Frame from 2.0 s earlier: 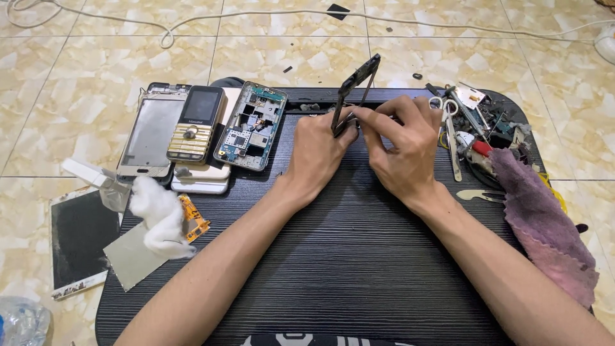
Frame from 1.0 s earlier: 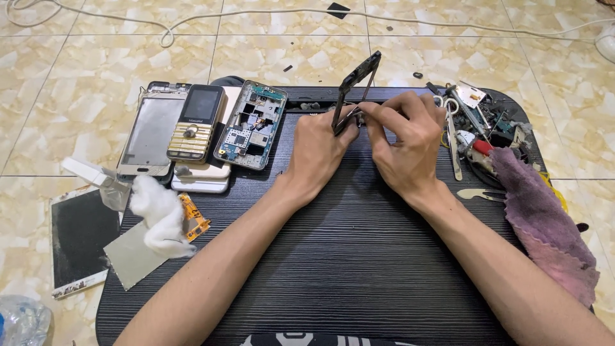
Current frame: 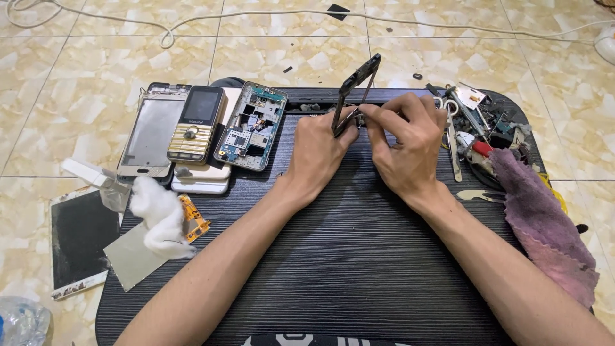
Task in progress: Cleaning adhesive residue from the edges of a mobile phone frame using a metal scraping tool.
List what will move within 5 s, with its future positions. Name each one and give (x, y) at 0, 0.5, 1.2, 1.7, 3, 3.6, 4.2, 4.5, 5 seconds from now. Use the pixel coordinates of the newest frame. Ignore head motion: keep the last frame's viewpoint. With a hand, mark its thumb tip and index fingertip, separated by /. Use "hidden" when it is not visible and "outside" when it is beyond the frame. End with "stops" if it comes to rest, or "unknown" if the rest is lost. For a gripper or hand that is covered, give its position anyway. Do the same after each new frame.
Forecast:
left hand: (357, 122)/(362, 114) (356, 122)/(362, 112) (355, 122)/(363, 110) (349, 121)/(360, 98) (354, 120)/(366, 112) (354, 121)/(364, 111) (355, 124)/(365, 111) stops
right hand: (368, 111)/(358, 108) (373, 109)/(364, 104) (374, 111)/(366, 108) (374, 112)/(369, 104) (375, 104)/(366, 107) (374, 103)/(367, 108) (371, 110)/(370, 110) stops

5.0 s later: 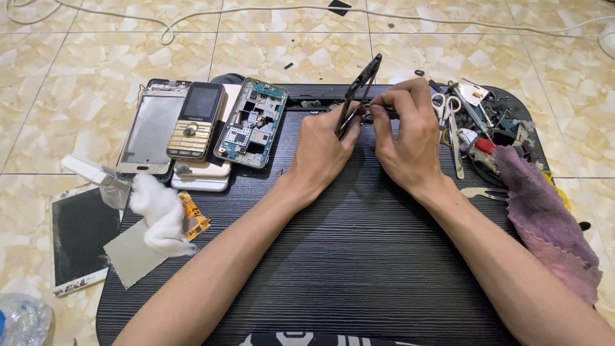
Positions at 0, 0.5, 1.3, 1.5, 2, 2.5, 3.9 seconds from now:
thin metal scraping tool: (393, 111) (389, 115) (405, 115) stops

